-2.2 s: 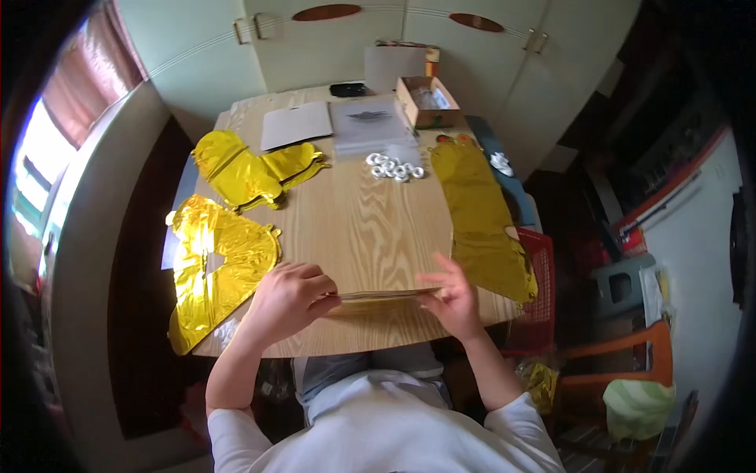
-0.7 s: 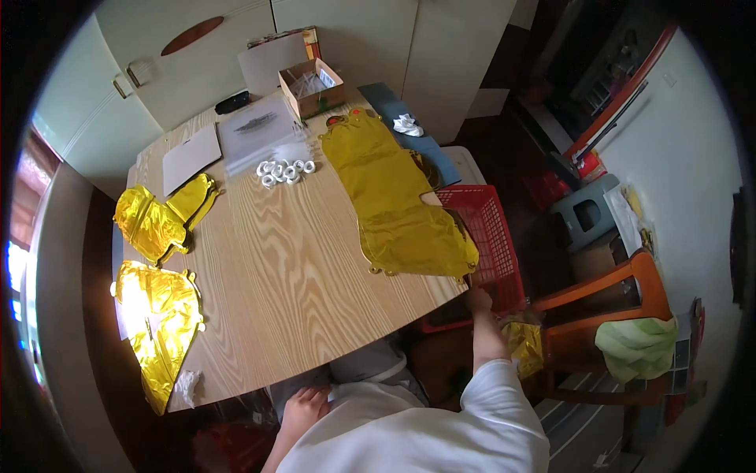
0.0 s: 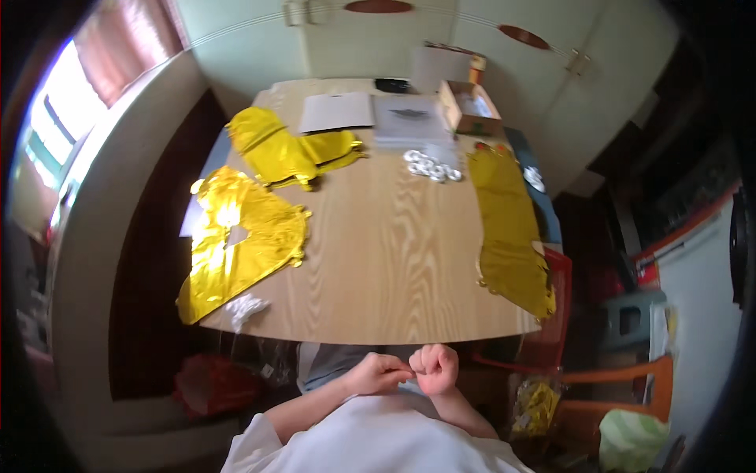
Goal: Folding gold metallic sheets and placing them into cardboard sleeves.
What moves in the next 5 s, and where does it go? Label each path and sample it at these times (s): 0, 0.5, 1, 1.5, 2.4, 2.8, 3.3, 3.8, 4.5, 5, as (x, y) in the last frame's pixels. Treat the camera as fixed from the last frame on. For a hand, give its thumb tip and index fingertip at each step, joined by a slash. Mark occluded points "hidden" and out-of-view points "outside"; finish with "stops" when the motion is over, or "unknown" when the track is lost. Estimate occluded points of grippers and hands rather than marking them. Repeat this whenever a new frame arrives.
gold foil sheet with triangular hole: (239, 242) (239, 242) (236, 242) (221, 244) (167, 235) (109, 197) (327, 182) (356, 203) (388, 237) (305, 265)
long gold foil sheet with red dot: (508, 231) (508, 231) (508, 231) (508, 231) (508, 231) (508, 231) (508, 231) (508, 231) (508, 231) (494, 218)
left hand: (409, 379)/(410, 375) (261, 351)/(258, 356) (198, 341)/(194, 339) (269, 266)/(264, 257) (116, 222)/(116, 227) (85, 166)/(84, 169) (276, 153)/(278, 147) (307, 167)/(308, 170) (378, 270)/(378, 231) (475, 229)/(469, 231)
right hand: (446, 351)/(434, 371) (299, 267)/(286, 247) (296, 259)/(298, 256) (277, 245)/(283, 242) (285, 260)/(281, 228) (276, 260)/(275, 221) (398, 224)/(364, 166) (425, 255)/(424, 247) (486, 270)/(496, 243) (501, 251)/(503, 255)

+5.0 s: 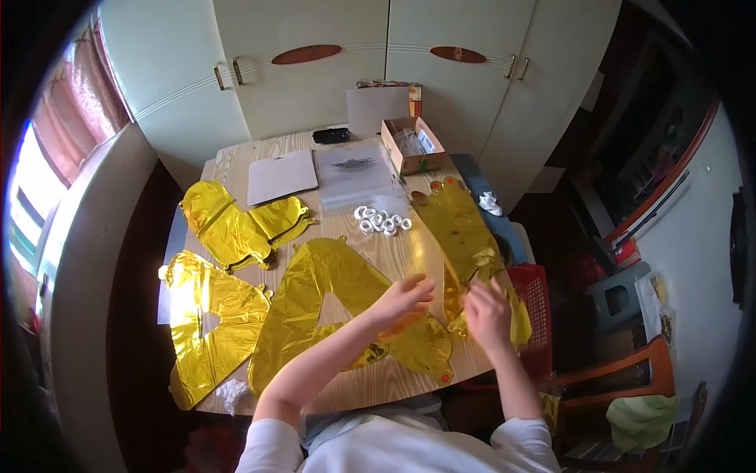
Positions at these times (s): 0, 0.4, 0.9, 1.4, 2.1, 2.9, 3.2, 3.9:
long gold foil sheet with red dot: (455, 260) (396, 290) (346, 316) (361, 318) stops
left hand: (434, 281)/(431, 279) (377, 266)/(374, 254) (313, 279)/(291, 250) unknown
right hand: (464, 296)/(468, 299) (379, 373)/(380, 365) (388, 325)/(388, 295) (396, 325)/(397, 293) (399, 329)/(399, 298) (258, 258)/(252, 239) (254, 251)/(258, 249) (252, 241)/(253, 240)

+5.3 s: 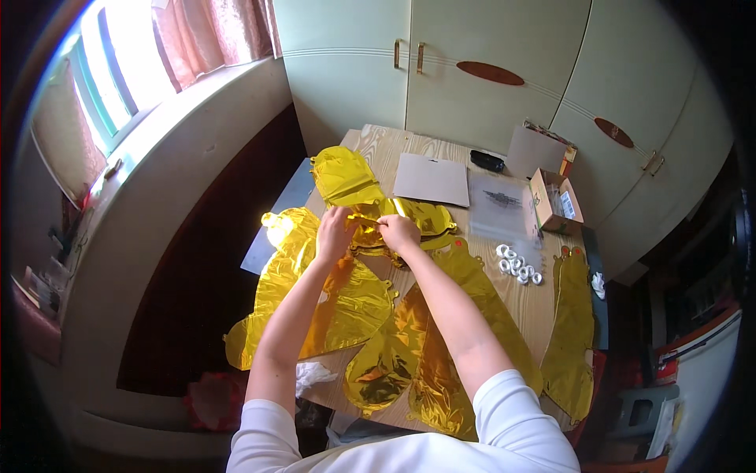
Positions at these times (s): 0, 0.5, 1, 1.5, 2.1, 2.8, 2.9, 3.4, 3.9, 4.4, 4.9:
angled gold foil sheet: (366, 203) (369, 188) (435, 262) (446, 325) (480, 330) (472, 347) (471, 348) (471, 353) (472, 357) stops
left hand: (355, 224)/(351, 213) (374, 251)/(378, 233) (359, 234)/(386, 250) (414, 263)/(429, 281) (445, 261)/(445, 237) (449, 301)/(445, 261) (447, 303)/(439, 262) (479, 370)/(484, 327) (474, 373)/(483, 332) (469, 374)/(481, 333) unknown
right hand: (378, 225)/(378, 223) (407, 166)/(409, 165) (435, 310)/(408, 304) (438, 385)/(427, 374) (470, 417)/(470, 408) (453, 436)/(452, 434) (472, 406)/(469, 401) (502, 342)/(501, 325) (497, 348)/(499, 324) (494, 352)/(499, 325) (491, 341)/(503, 319)

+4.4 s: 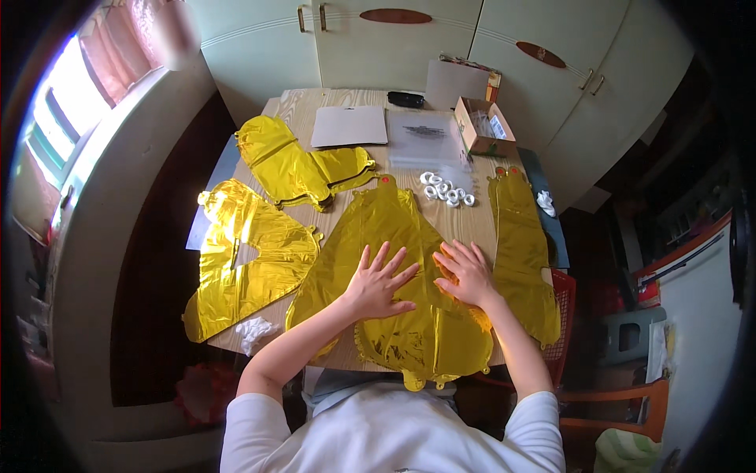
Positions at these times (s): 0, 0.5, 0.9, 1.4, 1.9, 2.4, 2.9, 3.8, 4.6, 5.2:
angled gold foil sheet: (411, 290) (416, 291) (416, 291) (415, 291) (415, 293) (413, 297) (409, 296) (414, 300) (392, 295) (390, 299)
right hand: (438, 281)/(437, 252) (433, 271)/(443, 247) (454, 242)/(445, 234) (424, 282)/(422, 259) (419, 290)/(417, 242) (422, 294)/(417, 236) (422, 315)/(430, 249) (468, 377)/(469, 374) (385, 376)/(386, 372) (420, 355)/(422, 333)

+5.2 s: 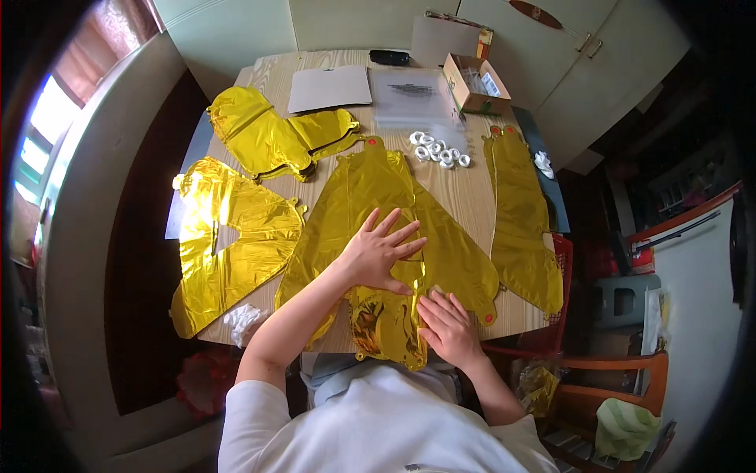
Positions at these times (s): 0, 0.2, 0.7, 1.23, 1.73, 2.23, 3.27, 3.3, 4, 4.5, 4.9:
gold foil sheet with triangular hole: (449, 251) (449, 251) (449, 251) (449, 251) (449, 251) (449, 251) (449, 251) (449, 251) (463, 254) (464, 260) (422, 267)
right hand: (420, 330)/(420, 307) (416, 333)/(418, 307) (414, 342)/(419, 281) (428, 347)/(420, 333) (426, 356)/(422, 349) (421, 319)/(424, 293) (426, 301)/(431, 260) (426, 300)/(431, 260) (473, 273)/(484, 244) (405, 299)/(413, 283) (367, 300)/(373, 280)

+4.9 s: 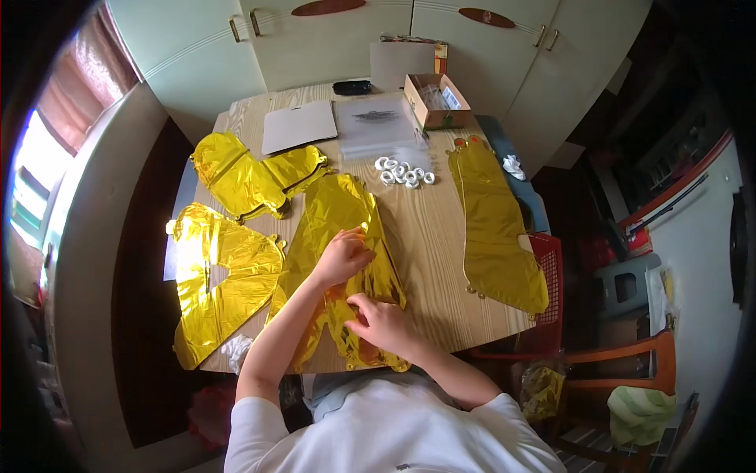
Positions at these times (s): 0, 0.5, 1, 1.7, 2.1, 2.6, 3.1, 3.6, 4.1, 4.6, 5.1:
gold foil sheet with triangular hole: (366, 284) (365, 288) (367, 286) (366, 278) (366, 276) (373, 276) (372, 261) (368, 259) (353, 260) (360, 272) (364, 276)
left hand: (373, 256)/(362, 254) (368, 258)/(361, 255) (365, 259)/(356, 258) (373, 229)/(361, 228) (377, 208)/(367, 211) (372, 210)/(366, 206) (398, 299)/(406, 271) (401, 317)/(400, 277) (401, 271)/(386, 232) (398, 239)/(373, 215) (398, 263)/(383, 214)
right hand: (349, 322)/(352, 302) (414, 294)/(398, 290) (414, 299)/(403, 298) (414, 301)/(405, 301) stops

